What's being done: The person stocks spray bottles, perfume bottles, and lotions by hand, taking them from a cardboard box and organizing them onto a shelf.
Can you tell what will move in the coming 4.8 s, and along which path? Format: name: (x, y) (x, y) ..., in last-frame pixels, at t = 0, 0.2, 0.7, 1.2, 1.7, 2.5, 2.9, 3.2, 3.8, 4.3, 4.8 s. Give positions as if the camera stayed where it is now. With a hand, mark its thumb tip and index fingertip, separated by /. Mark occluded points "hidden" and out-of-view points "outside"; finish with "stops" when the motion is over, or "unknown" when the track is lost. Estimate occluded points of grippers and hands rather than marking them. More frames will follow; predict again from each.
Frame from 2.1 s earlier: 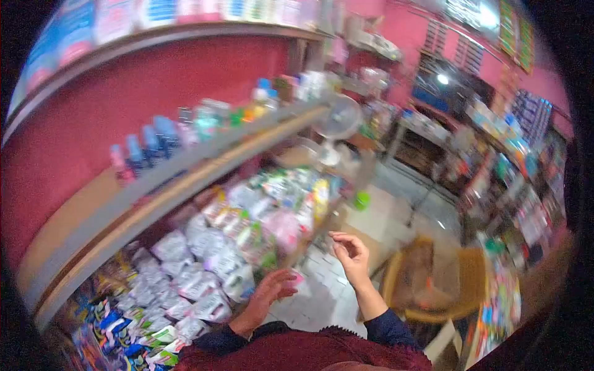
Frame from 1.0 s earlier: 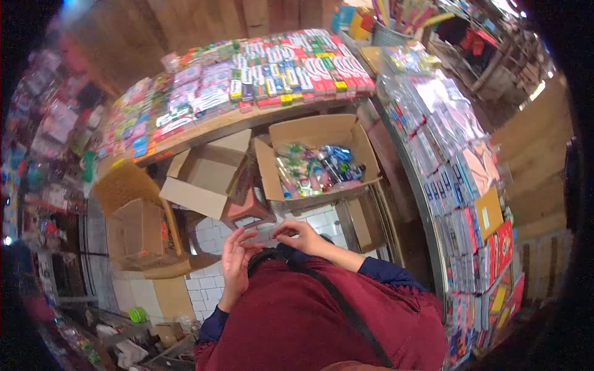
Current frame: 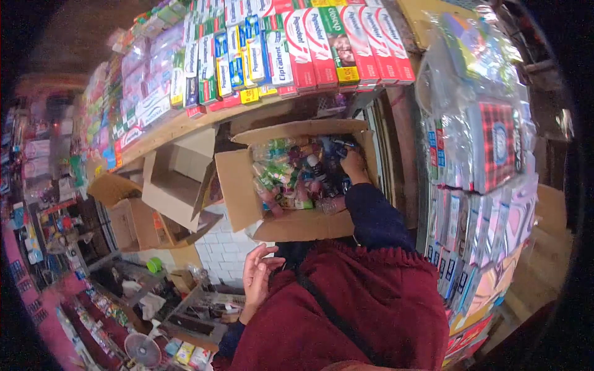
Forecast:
blue spray bottle with light blue cap: (340, 150) (339, 151) (328, 147) (269, 239) (267, 277) (243, 354) outside outside outside outside outside
blue Casablanca spray bottle: hidden hidden hidden hidden (328, 148) (217, 365) outside outside outside outside outside
left hand: (261, 263)/(263, 245) (268, 256)/(268, 239) (285, 234)/(274, 212) (267, 230)/(240, 212) (268, 272)/(246, 254) (235, 362)/(229, 335) outside outside outside outside outside
right hand: (342, 159)/(347, 147) (344, 156)/(348, 141) (327, 159)/(336, 145) (286, 194)/(285, 190) (323, 157)/(325, 141) (201, 361)/(182, 347) outside outside outside outside unknown

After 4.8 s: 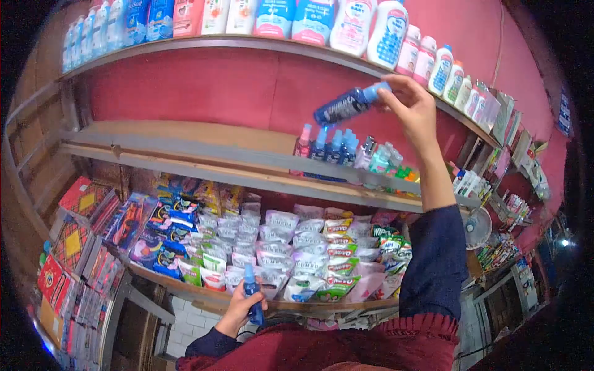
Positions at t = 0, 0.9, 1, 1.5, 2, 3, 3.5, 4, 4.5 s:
blue spray bottle with light blue cap: (252, 296) (236, 254) (236, 254) (239, 254) (238, 257) (239, 255) (245, 216) (290, 170) (321, 115)
blue Casablanca spray bottle: (348, 105) (298, 142) (298, 142) (297, 142) (295, 141) (295, 143) (297, 141) stops
left hand: (261, 294)/(260, 281) (243, 249)/(243, 243) (243, 248)/(243, 242) (245, 247)/(245, 242) (243, 249)/(244, 245) (243, 249)/(247, 244) (245, 213)/(241, 192) (268, 207)/(263, 180) (242, 240)/(245, 228)
right hand: (382, 91)/(382, 79) (307, 120)/(307, 118) (307, 121)/(307, 119) (306, 120)/(306, 118) (304, 120)/(309, 117) (302, 126)/(306, 122) (274, 133)/(278, 129) (311, 147)/(306, 140) (329, 106)/(331, 100)

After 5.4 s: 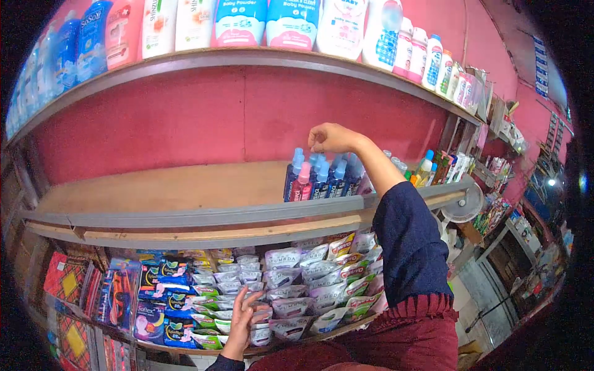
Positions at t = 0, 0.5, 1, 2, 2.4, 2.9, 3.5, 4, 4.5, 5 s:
left hand: (250, 307)/(245, 288) (290, 313)/(294, 298) outside/(404, 370) unknown
right hand: (313, 153)/(311, 149) (406, 195)/(405, 183) outside unknown

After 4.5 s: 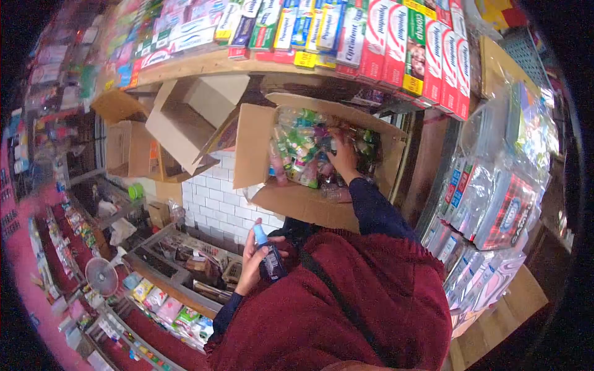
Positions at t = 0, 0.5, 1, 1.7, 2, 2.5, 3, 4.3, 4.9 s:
dark blue spray bottle with light blue cap: (268, 254) (257, 267) (201, 323) (180, 347) (158, 341) outside outside outside hidden
black spray can with silver cap: (332, 151) (348, 153) (195, 304) (166, 343) (157, 331) (189, 347) outside outside outside
left hand: (267, 247)/(261, 222) (257, 270)/(268, 260) (199, 330)/(205, 316) (173, 347)/(169, 341) (157, 334)/(157, 331) (183, 351)/(187, 353) outside outside outside
right hand: (329, 154)/(335, 133) (337, 150)/(352, 128) (183, 313)/(158, 295) (165, 354)/(163, 355) (150, 345)/(149, 347) (140, 370)/(141, 370) outside outside outside

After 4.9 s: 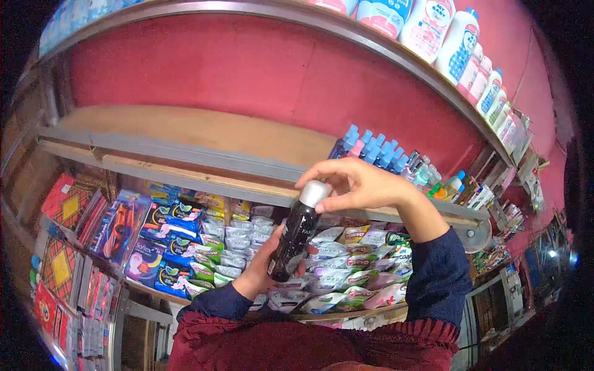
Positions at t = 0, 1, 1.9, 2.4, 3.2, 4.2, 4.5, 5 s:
black spray can with silver cap: (296, 232) (321, 139) (321, 139) (329, 139) stops
left hand: (271, 234)/(302, 228) (238, 262)/(260, 254) (237, 263)/(257, 256) (267, 275)/(284, 273) outside unknown
right hand: (318, 212)/(302, 189) (329, 124)/(330, 109) (331, 124)/(328, 109) (385, 151)/(395, 112) unknown

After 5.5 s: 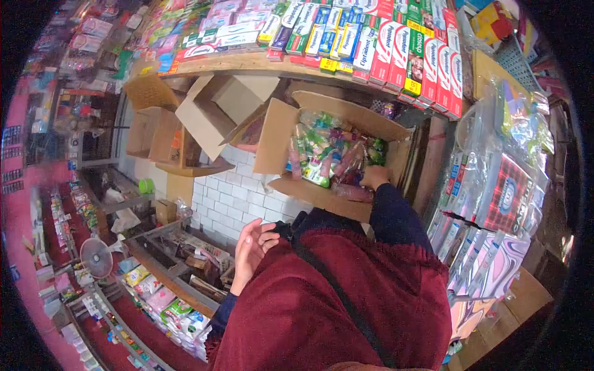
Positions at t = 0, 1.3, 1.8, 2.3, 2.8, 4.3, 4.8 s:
light blue perfume bottle: (368, 176) (194, 309) (170, 323) (154, 363) outside outside outside
dark blue square perfume bottle: hidden (183, 330) (173, 340) (187, 361) outside outside outside
left hand: (248, 236)/(259, 219) (190, 319)/(192, 305) (181, 331)/(179, 323) (201, 357)/(201, 356) outside outside outside
right hand: (360, 184)/(368, 173) (186, 299)/(183, 292) (163, 317)/(162, 316) (147, 358)/(145, 363) outside outside outside

